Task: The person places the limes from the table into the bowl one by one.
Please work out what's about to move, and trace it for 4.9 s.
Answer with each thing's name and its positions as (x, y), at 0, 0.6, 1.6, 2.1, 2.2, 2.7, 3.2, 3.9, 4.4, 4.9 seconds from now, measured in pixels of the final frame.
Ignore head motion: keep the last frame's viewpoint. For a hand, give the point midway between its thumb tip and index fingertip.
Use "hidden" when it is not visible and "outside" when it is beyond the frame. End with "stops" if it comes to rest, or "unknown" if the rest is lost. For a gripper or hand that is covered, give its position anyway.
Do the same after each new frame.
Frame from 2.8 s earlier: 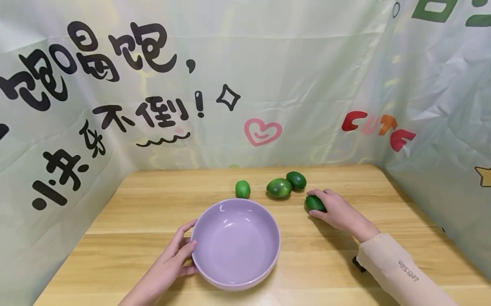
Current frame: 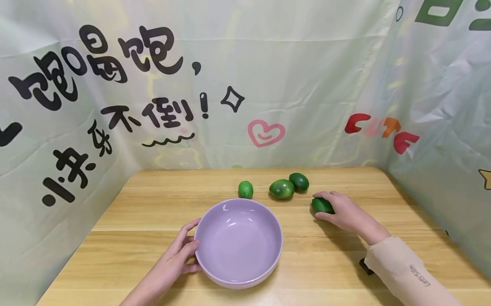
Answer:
dark green lime: (323, 207) (319, 202) (303, 205) (292, 210) (290, 210) (282, 216) (274, 220) (265, 228) (259, 234) (258, 238)
right hand: (318, 207) (313, 202) (298, 206) (286, 212) (283, 213) (276, 218) (267, 223) (258, 232) (253, 239) (252, 242)

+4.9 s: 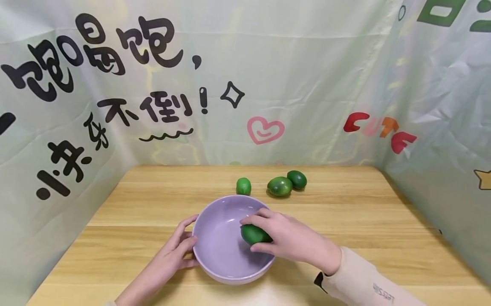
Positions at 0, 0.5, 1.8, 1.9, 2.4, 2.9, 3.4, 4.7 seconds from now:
dark green lime: (256, 235) (253, 238) (251, 241) (250, 241) (250, 243) stops
right hand: (250, 239) (248, 243) (245, 246) (245, 247) (245, 247) (245, 248) (247, 244) (256, 219)

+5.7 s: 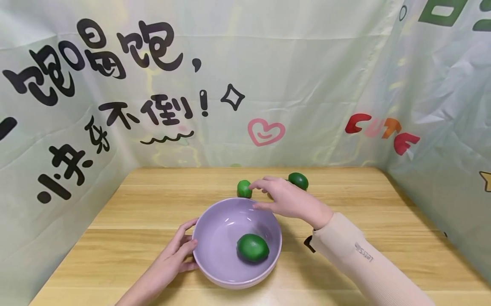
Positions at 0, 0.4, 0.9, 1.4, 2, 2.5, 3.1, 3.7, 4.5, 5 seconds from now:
right hand: (255, 200) (249, 193) (244, 188) (243, 187) (242, 191) stops

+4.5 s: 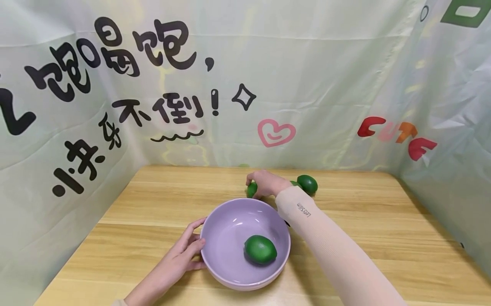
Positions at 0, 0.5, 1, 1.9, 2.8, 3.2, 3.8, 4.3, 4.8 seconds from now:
small bright green lime: (253, 190) (253, 190) (253, 190) (256, 188) (257, 187) (256, 190) (252, 198) (249, 205) (247, 209)
right hand: (253, 194) (253, 194) (252, 195) (255, 193) (257, 192) (255, 196) (251, 203) (248, 209) (246, 215)

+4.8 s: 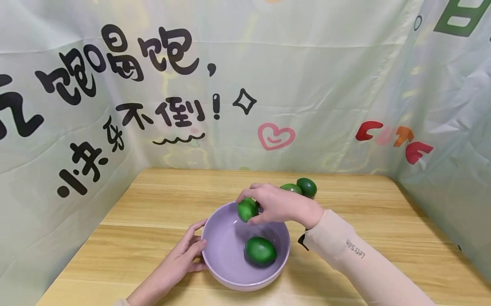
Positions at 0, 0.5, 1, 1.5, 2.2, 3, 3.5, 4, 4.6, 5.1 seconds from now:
small bright green lime: (248, 210) (246, 216) (244, 225) (242, 230) (240, 234) stops
right hand: (246, 216) (245, 221) (243, 230) (241, 235) (239, 240) (238, 243) (238, 242) (239, 236) (244, 222) (256, 205)

